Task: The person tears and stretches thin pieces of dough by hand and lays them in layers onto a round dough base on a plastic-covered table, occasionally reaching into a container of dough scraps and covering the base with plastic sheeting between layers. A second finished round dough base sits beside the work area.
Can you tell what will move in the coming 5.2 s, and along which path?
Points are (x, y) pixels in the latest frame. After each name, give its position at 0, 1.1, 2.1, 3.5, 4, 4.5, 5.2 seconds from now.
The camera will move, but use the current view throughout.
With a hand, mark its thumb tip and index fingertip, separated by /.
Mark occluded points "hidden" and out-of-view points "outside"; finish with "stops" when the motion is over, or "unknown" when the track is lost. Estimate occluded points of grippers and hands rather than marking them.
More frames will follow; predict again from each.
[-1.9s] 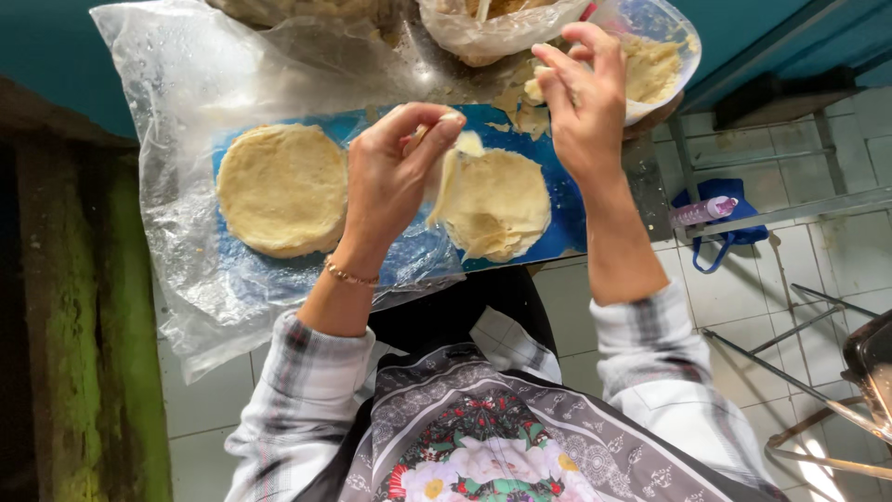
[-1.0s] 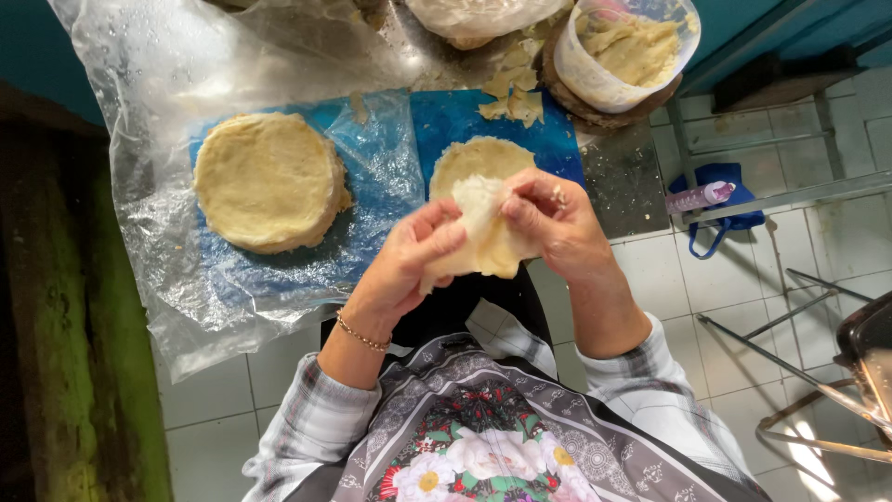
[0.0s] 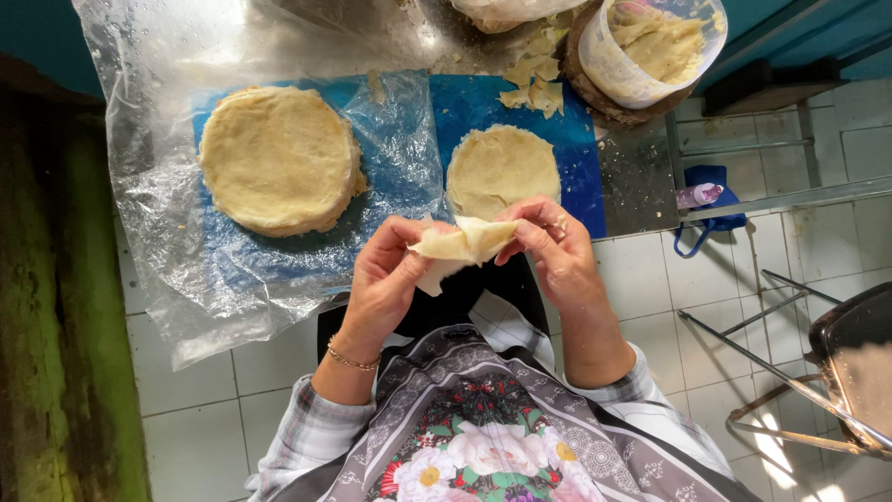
torn thin dough sheet: (461, 247) (510, 177) (531, 183) (495, 181) stops
thin round dough sheet: (277, 159) (277, 159) (277, 159) (277, 159) (272, 152) (268, 150) (280, 96)
left hand: (424, 253)/(427, 247) (500, 189)/(498, 180) (511, 146)/(513, 106) (410, 247)/(431, 216) (279, 213)/(275, 208) (281, 219)/(232, 163) (268, 201)/(250, 168)
right hand: (524, 222)/(509, 220) (532, 178)/(539, 115) (590, 154)/(585, 145) (552, 185)/(541, 164) (314, 212)/(300, 185) (283, 167)/(290, 157) (257, 52)/(261, 54)

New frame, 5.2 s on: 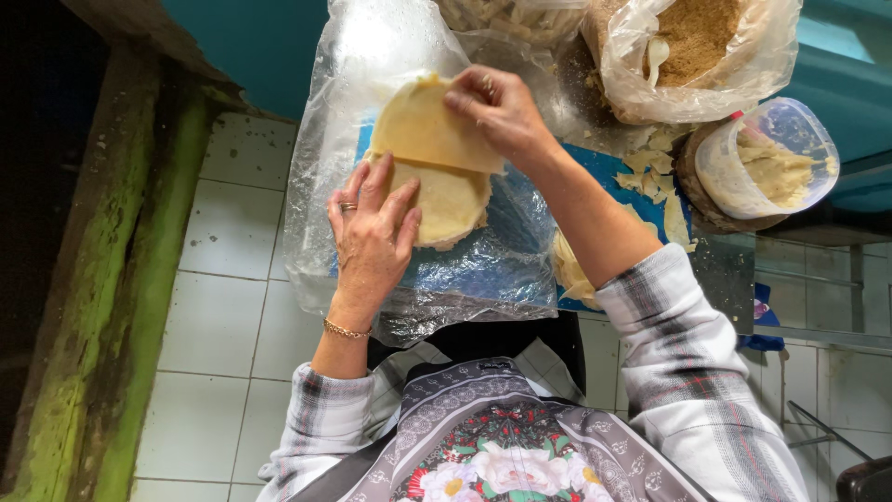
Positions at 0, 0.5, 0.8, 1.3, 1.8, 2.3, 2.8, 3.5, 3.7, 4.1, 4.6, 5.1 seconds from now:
thin round dough sheet: (432, 128) (428, 77) (467, 212) (489, 231) (506, 253) (527, 251) (544, 288) (541, 286) (549, 291) (544, 291) (554, 309) (558, 301)
left hand: (417, 214)/(414, 184) (419, 212)/(419, 184) (450, 260)/(463, 246) (505, 289)/(507, 280) (525, 296)/(518, 285) (546, 293)/(539, 284) (559, 309)/(561, 280) (547, 305)/(545, 291) (546, 305)/(539, 289) (550, 285)/(550, 280) (557, 290)/(555, 282) (545, 270)/(547, 277)
right hand: (448, 95)/(448, 97) (482, 105)/(475, 98) (503, 263)/(490, 247) (515, 291)/(521, 274) (541, 289)/(534, 288) (553, 318)/(561, 288) (569, 303)/(580, 281) (577, 308)/(578, 278) (574, 299)/(584, 282) (578, 295)/(580, 279) (589, 282)/(592, 272) (620, 287)/(613, 278)

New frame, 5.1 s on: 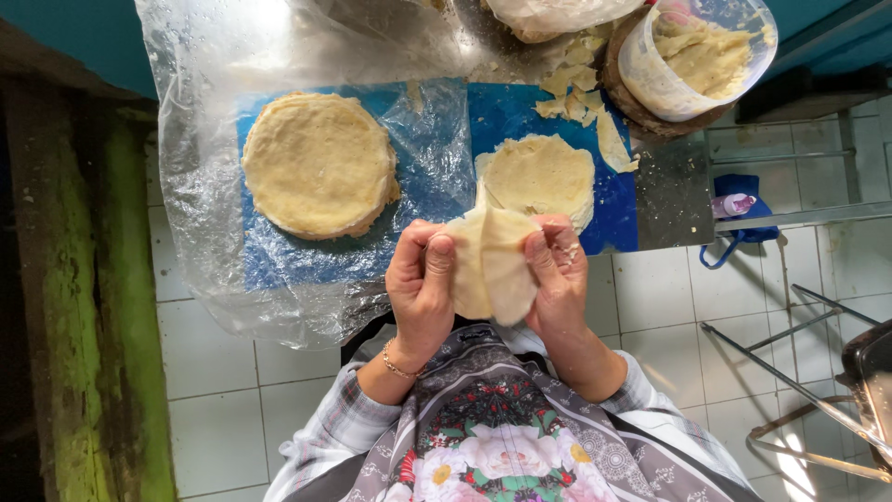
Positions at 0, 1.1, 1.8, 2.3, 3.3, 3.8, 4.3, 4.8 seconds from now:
thin round dough sheet: (485, 262) (477, 283) (331, 277) (376, 261) (490, 228) (488, 228) (495, 239) (499, 256)
thin round dough sheet: hidden (514, 280) (629, 240) (541, 151) (538, 184) stops
left hand: (448, 237)/(455, 243) (454, 263)/(448, 256) (316, 263)/(305, 262) (365, 254)/(351, 248) (504, 246)/(496, 195) (495, 265)/(482, 254) (478, 264)/(475, 254) (468, 272)/(456, 236)
right hand: (535, 236)/(528, 226) (523, 249)/(537, 237) (657, 202)/(647, 198) (557, 194)/(549, 182) (502, 301)/(518, 257) (523, 236)/(515, 229) (528, 244)/(512, 235) (514, 262)/(525, 236)

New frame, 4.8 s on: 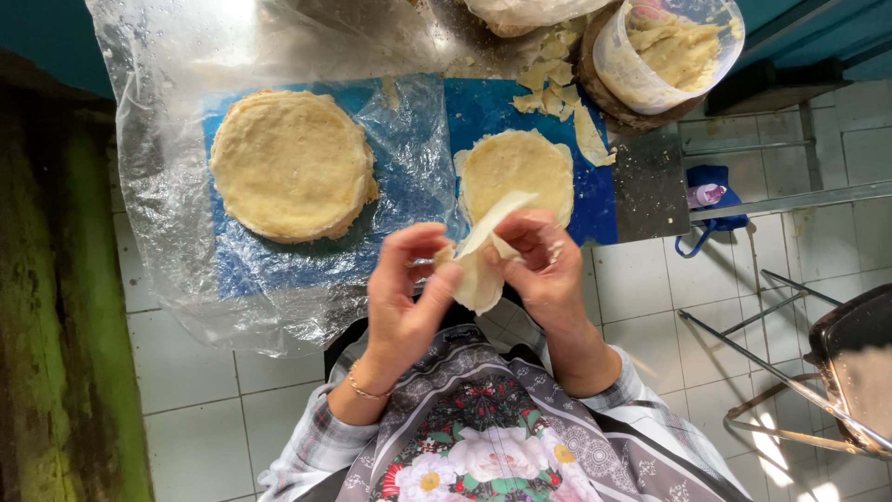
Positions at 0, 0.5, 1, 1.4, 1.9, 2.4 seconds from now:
thin round dough sheet: (482, 254) (474, 254) (477, 254) (479, 259) (479, 266) (500, 261)
left hand: (451, 271)/(437, 235) (453, 254)/(459, 247) (464, 251)/(466, 231) (466, 255)/(461, 245) (451, 267)/(434, 240) (482, 283)/(454, 232)
right hand: (497, 259)/(507, 232) (515, 244)/(507, 225) (495, 260)/(494, 241) (489, 276)/(488, 242) (515, 249)/(510, 246) (547, 244)/(534, 241)

